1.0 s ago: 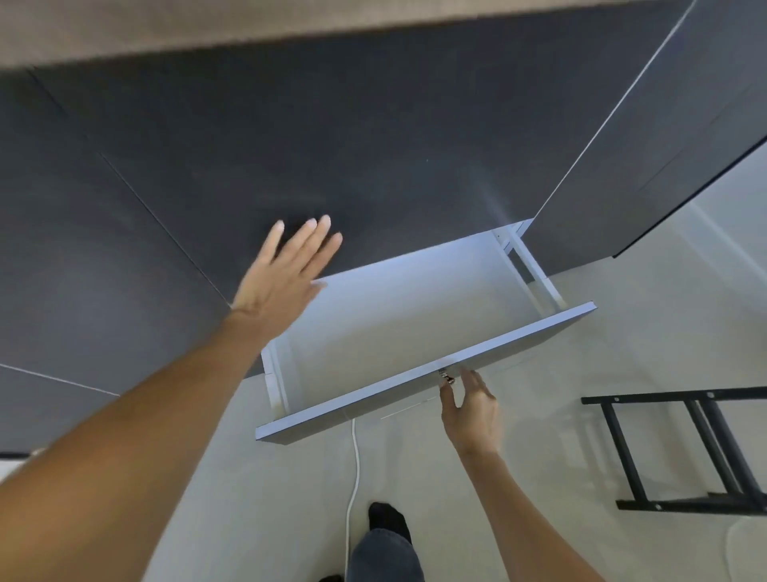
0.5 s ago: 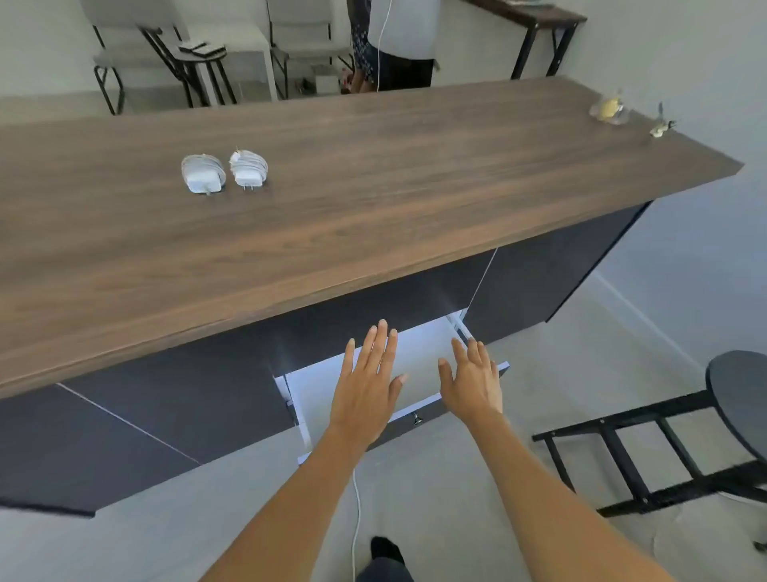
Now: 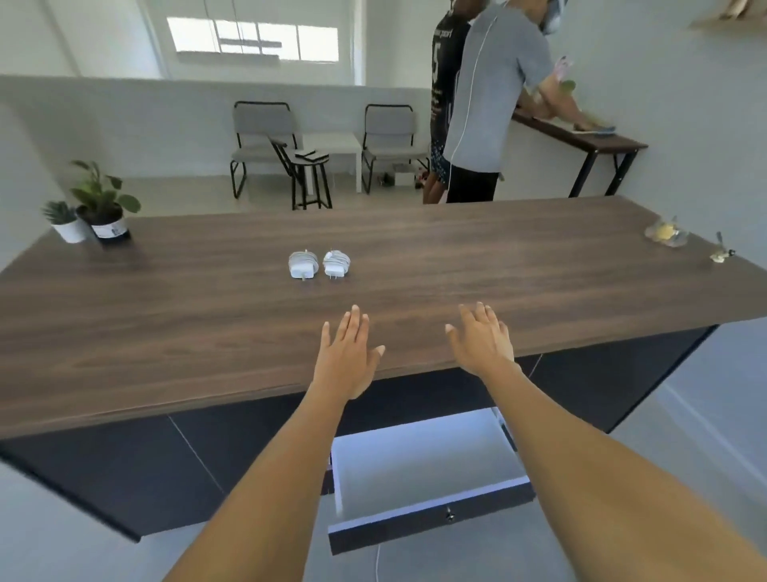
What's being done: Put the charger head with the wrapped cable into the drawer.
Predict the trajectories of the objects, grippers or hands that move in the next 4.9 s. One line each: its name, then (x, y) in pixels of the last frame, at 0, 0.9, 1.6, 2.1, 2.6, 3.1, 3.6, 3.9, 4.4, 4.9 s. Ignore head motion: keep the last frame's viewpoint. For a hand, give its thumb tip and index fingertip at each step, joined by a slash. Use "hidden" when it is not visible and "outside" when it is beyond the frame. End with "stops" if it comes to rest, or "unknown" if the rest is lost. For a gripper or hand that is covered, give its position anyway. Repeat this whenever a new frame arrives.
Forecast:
white charger with wrapped cable: (303, 265) (303, 265) (306, 265) (308, 266) (305, 271) (336, 306) (382, 426) (376, 462) (374, 472) (373, 470)
smaller white charger with wrapped cable: (337, 264) (337, 264) (335, 263) (333, 260) (339, 263) (385, 299) (447, 405) (438, 446) (411, 462) (399, 463)
left hand: (380, 343)/(364, 311) (308, 264)/(289, 240) (315, 283)/(308, 247) (314, 288)/(309, 253) (315, 292)/(305, 259) (352, 329)/(334, 289) (399, 454)/(376, 404) (387, 483)/(370, 443) (380, 488)/(371, 459) (380, 484)/(368, 458)
right hand: (450, 324)/(466, 302) (335, 262)/(346, 238) (326, 277)/(328, 250) (325, 276)/(328, 252) (332, 278)/(335, 255) (375, 317)/(377, 287) (435, 426)/(431, 390) (433, 463)/(428, 435) (408, 473)/(405, 454) (398, 474)/(394, 456)

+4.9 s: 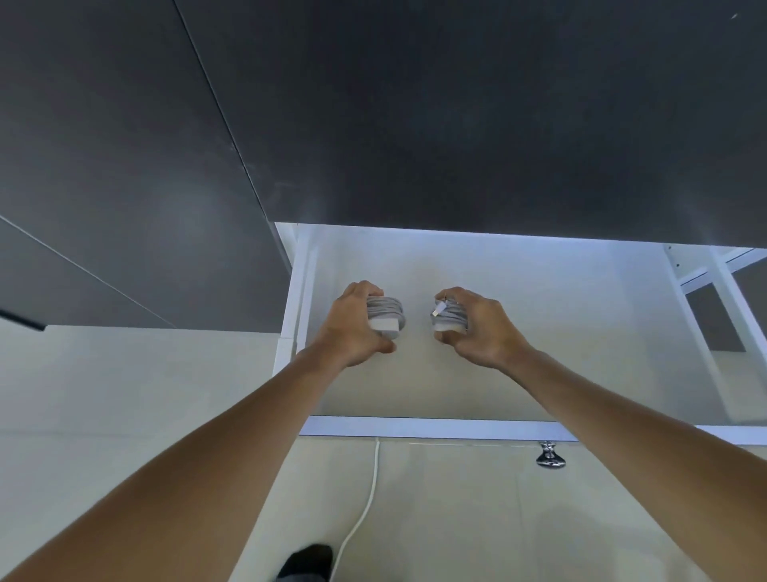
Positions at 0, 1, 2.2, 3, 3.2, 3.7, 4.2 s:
white drawer with dark front: (527, 336) (527, 336) (527, 336) (552, 300) (549, 286) (515, 275) (507, 278)
white charger with wrapped cable: (385, 317) (403, 318) (429, 229) (429, 229) (429, 229) hidden hidden
smaller white charger with wrapped cable: (449, 317) (451, 323) (494, 229) (494, 229) (494, 229) hidden hidden
left hand: (396, 346)/(381, 294) (412, 359)/(396, 293) (465, 471)/(421, 406) (447, 392)/(417, 331) (443, 352)/(416, 295) (416, 304)/(390, 254) (420, 291)/(396, 243)
right hand: (438, 336)/(437, 303) (445, 343)/(437, 286) (556, 431)/(559, 380) (543, 383)/(573, 329) (532, 345)/(568, 296) (507, 299)/(553, 256) (506, 290)/(555, 249)

